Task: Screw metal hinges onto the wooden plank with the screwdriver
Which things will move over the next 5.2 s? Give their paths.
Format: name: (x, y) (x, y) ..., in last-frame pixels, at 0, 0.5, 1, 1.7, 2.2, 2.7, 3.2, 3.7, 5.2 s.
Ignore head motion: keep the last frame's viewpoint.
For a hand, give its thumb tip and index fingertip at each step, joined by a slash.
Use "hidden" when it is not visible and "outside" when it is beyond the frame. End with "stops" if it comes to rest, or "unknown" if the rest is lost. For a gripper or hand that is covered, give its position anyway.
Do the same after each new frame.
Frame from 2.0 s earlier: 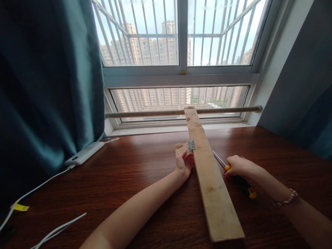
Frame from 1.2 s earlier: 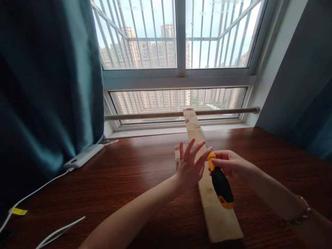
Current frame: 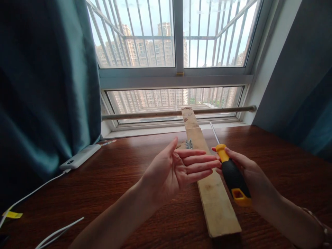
yellow and black screwdriver: (224, 156) (219, 161) (215, 175) (209, 183) (184, 160) (143, 123) (165, 142) (167, 143) (160, 131)
left hand: (179, 134)/(209, 155) (184, 137)/(188, 160) (206, 167)/(215, 158) (206, 175)/(215, 164) (192, 153)/(193, 140) (145, 114)/(154, 121) (168, 138)/(174, 142) (171, 139)/(176, 142) (171, 130)/(171, 132)
right hand: (222, 149)/(215, 150) (220, 152)/(213, 156) (214, 164)/(207, 169) (210, 168)/(199, 170) (208, 160)/(199, 154) (188, 155)/(184, 130) (187, 155)/(183, 131) (187, 157)/(185, 129) (189, 152)/(188, 136)

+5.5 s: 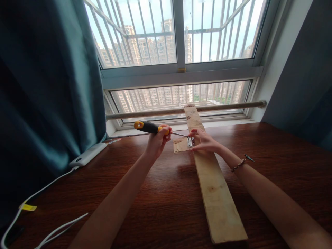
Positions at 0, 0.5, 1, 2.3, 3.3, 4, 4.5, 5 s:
yellow and black screwdriver: (159, 129) (166, 120) (170, 115) (174, 118) (173, 117) (174, 118) (175, 117) (176, 115)
left hand: (170, 128)/(170, 131) (177, 121)/(174, 123) (181, 120)/(177, 114) (181, 118)/(176, 113) (178, 117)/(173, 111) (180, 117)/(176, 114) (185, 114)/(178, 115) (184, 111)/(176, 108)

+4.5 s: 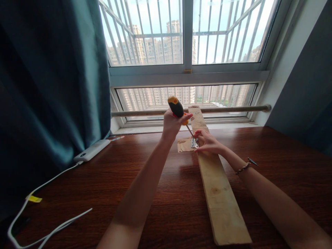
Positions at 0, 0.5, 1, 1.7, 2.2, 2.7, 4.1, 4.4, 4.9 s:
left hand: (192, 115)/(185, 115) (192, 112)/(183, 108) (187, 112)/(181, 109) (187, 111)/(180, 109) (185, 110)/(178, 107) (186, 113)/(179, 109) (187, 108)/(174, 108) (190, 111)/(178, 110) (194, 116)/(186, 109)

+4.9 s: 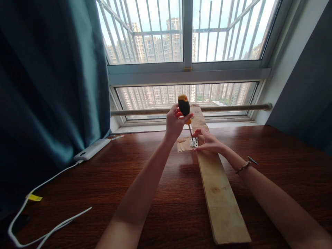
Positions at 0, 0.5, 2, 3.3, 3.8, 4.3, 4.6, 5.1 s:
yellow and black screwdriver: (187, 118) (186, 118) (188, 118) (198, 120) (195, 121) (199, 120) (198, 120) (194, 114)
left hand: (193, 115)/(186, 108) (195, 115)/(186, 113) (200, 116)/(189, 112) (204, 122)/(200, 115) (204, 121)/(197, 118) (206, 124)/(202, 117) (205, 122)/(202, 117) (195, 115)/(195, 105)

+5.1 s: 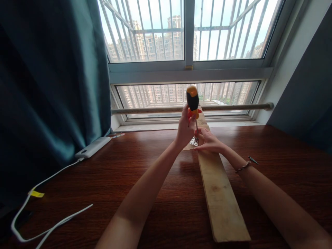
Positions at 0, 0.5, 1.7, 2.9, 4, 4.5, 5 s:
yellow and black screwdriver: (195, 113) (168, 146) (173, 156) stops
metal screw: (253, 160) (253, 160) (253, 160) (250, 154) (204, 144) (196, 143) (196, 143)
left hand: (196, 114)/(196, 104) (175, 136)/(172, 137) (180, 152)/(177, 151) (181, 153)/(179, 154) stops
right hand: (195, 149)/(195, 134) (195, 150)/(195, 133) (197, 140)/(197, 125) (250, 155)/(249, 155) (206, 142)/(207, 141) (197, 144)/(196, 144) (197, 145)/(196, 146)

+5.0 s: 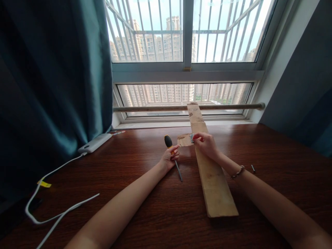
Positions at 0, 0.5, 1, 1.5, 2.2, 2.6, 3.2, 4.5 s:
yellow and black screwdriver: (172, 152) (172, 152) (172, 153) (172, 152) (172, 152) (172, 153) (172, 152) (168, 119)
metal screw: (253, 168) (253, 168) (249, 160) (197, 136) (195, 139) hidden hidden hidden
left hand: (179, 146)/(177, 148) (178, 146)/(177, 148) (178, 146)/(176, 149) (178, 146)/(175, 149) (178, 146)/(176, 149) (178, 146)/(175, 150) (178, 146)/(174, 150) (172, 109)/(167, 120)
right hand: (195, 139)/(193, 140) (230, 144)/(233, 145) (252, 162)/(254, 163) (199, 136)/(199, 137) (195, 138)/(197, 139) (191, 139)/(190, 140) (191, 145)/(191, 125) (192, 145)/(191, 132)

